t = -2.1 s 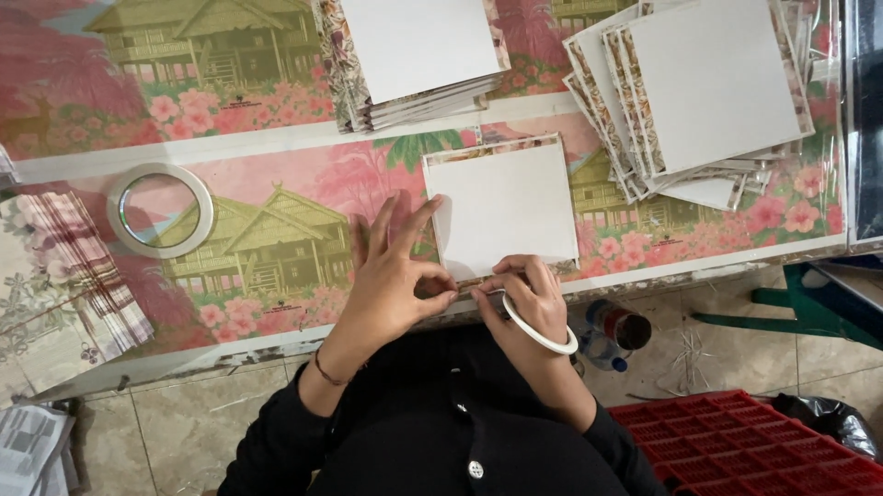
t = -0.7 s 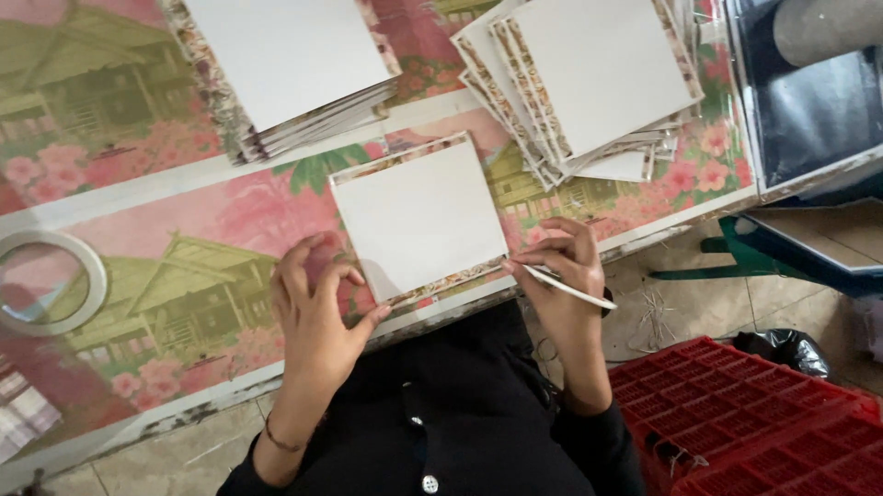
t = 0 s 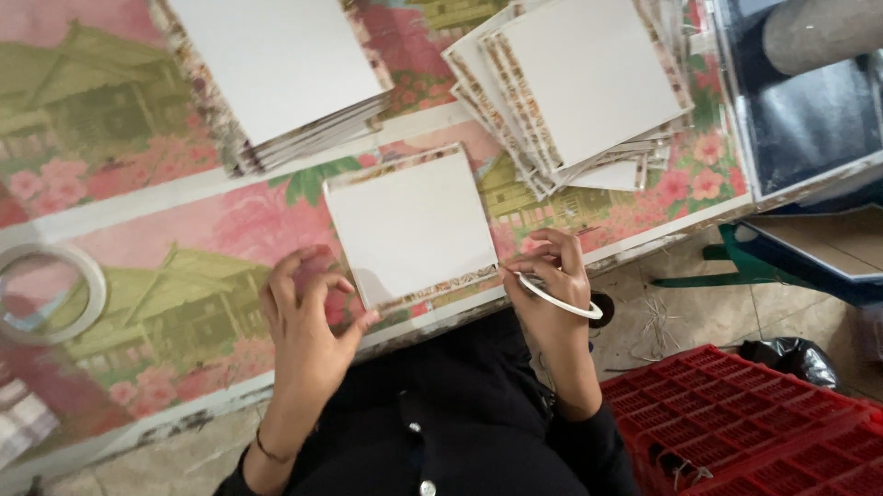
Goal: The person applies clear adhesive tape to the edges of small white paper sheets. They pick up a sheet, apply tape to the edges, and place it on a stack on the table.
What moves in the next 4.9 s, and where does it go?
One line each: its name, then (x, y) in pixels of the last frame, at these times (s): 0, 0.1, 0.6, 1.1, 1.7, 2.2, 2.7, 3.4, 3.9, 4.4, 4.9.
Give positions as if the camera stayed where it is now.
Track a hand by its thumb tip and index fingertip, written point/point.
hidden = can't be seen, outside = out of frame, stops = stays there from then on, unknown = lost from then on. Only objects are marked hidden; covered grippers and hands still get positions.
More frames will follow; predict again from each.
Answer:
thin white tape roll: (560, 296) (546, 305) (530, 311) (557, 297) (468, 380) (448, 392) (558, 267) (536, 296) (549, 298) (581, 346) (703, 262)
white sheet with floral borders: (411, 229) (402, 230) (396, 226) (403, 237) (399, 228) (397, 231) (388, 234) (381, 223) (380, 220) (462, 298) (572, 99)
left hand: (375, 318)/(345, 298) (359, 309)/(323, 289) (443, 292)/(418, 260) (430, 311)/(430, 275) (434, 298)/(402, 260) (392, 330)/(380, 286) (393, 330)/(372, 291) (377, 301)/(337, 250) (467, 269)/(449, 215) (493, 388)/(508, 325) (304, 160)/(290, 107)
right hand: (504, 271)/(509, 271) (491, 281)/(499, 276) (476, 283)/(486, 283) (511, 263)/(514, 266) (407, 412)/(417, 408) (390, 455)/(398, 444) (487, 251)/(497, 251) (469, 267)/(480, 268) (495, 263)/(501, 259) (527, 321)/(546, 310) (664, 198)/(701, 184)

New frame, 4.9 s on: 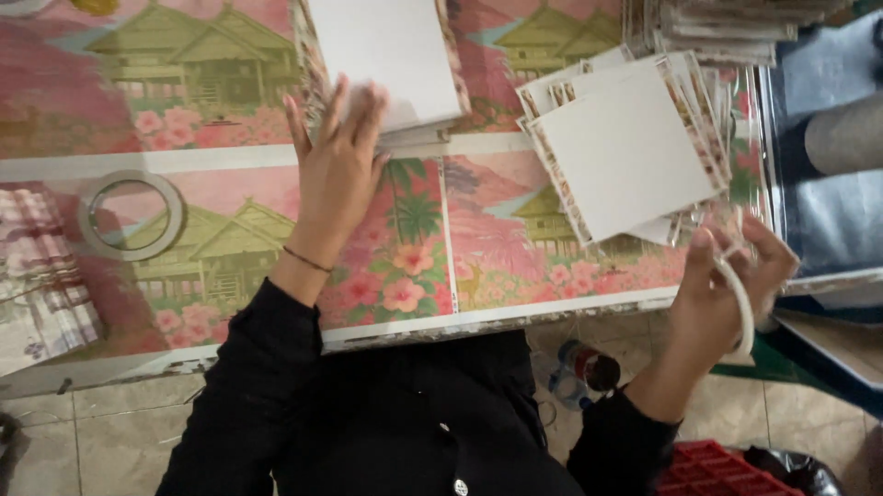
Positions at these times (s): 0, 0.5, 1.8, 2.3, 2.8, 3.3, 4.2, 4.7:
thin white tape roll: (731, 303) (514, 321) (546, 288) (549, 290) (521, 332) (462, 347) (466, 354) (477, 343)
white sheet with floral borders: (384, 55) (411, 213) (410, 209) (419, 211) (435, 231) (411, 239) (432, 220) (434, 220)
left hand: (382, 149)/(387, 100) (392, 285)/(394, 268) (370, 287)/(362, 270) (373, 287)/(364, 271) (399, 289)/(378, 261) (407, 309)/(390, 271) (401, 291)/(393, 264) (402, 301)/(393, 269)
right hand: (703, 237)/(738, 233) (455, 286)/(458, 275) (482, 266)/(494, 262) (497, 265)/(509, 266) (485, 312)/(484, 309) (409, 336)/(413, 329) (407, 331)/(402, 310) (428, 310)/(425, 305)

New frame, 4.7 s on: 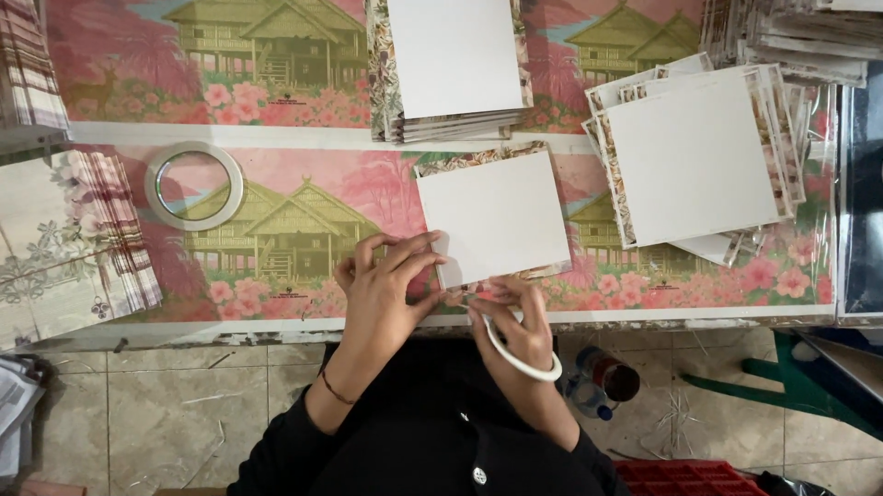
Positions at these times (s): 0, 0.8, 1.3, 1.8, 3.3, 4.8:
thin white tape roll: (521, 347) (526, 320) (619, 308) (618, 303) (509, 358) (533, 325)
right hand: (473, 308)/(471, 303) (469, 288)/(478, 288) (559, 270)/(569, 269) (568, 270)/(578, 268) (451, 323)/(461, 290) (475, 291)/(482, 284)

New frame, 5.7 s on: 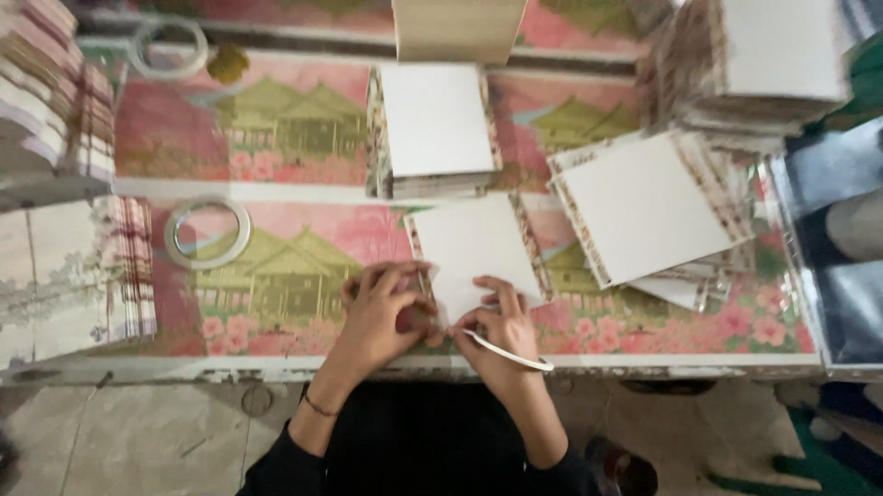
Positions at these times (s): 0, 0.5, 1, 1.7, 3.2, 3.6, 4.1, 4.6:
thin white tape roll: (508, 351) (507, 354) (512, 352) (512, 348) (511, 353) (510, 357) (559, 342) (605, 322)
white sheet with floral borders: (647, 209) (647, 209) (647, 209) (647, 209) (647, 209) (647, 209) (647, 209) (623, 198)
left hand: (431, 334)/(429, 311) (432, 333)/(430, 320) (430, 331)/(428, 321) (433, 317)/(430, 309) (432, 317)/(430, 312) (434, 329)/(434, 315) (444, 331)/(433, 315) (440, 333)/(429, 316)
right hand: (455, 332)/(464, 329) (449, 329)/(463, 325) (453, 328)/(461, 328) (452, 323)/(464, 330) (456, 321)/(460, 325) (453, 320)/(464, 326) (495, 315)/(503, 311) (551, 291)/(557, 293)

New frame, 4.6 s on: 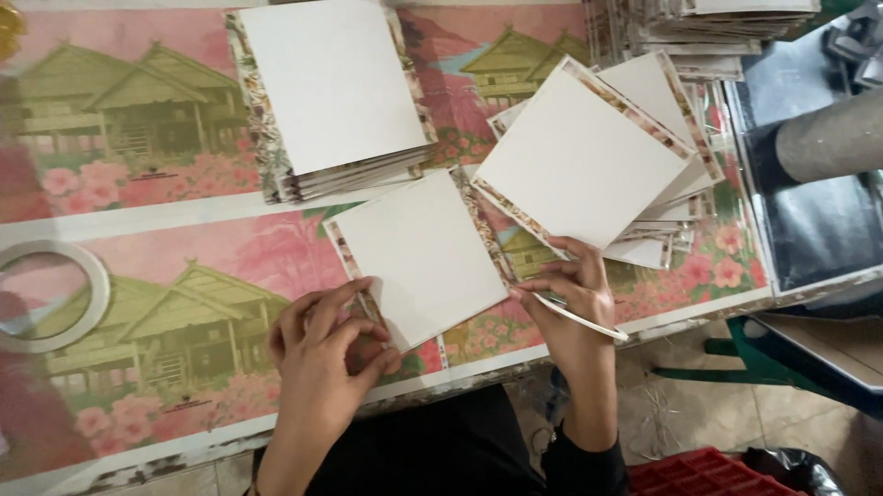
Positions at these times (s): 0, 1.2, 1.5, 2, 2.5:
thin white tape roll: (579, 317) (495, 408) (427, 417) (456, 451) (458, 416)
white sheet with floral borders: (584, 161) (587, 188) stops
white sheet with floral borders: (419, 259) (406, 287) stops
left hand: (395, 356)/(379, 339) (345, 343)/(319, 315) (363, 367)/(358, 346) (369, 371)/(361, 344) (371, 375)/(360, 343)
right hand: (515, 288)/(522, 288) (440, 377)/(442, 378) (376, 384)/(372, 378) (386, 417)/(380, 394) (396, 378)/(396, 379)

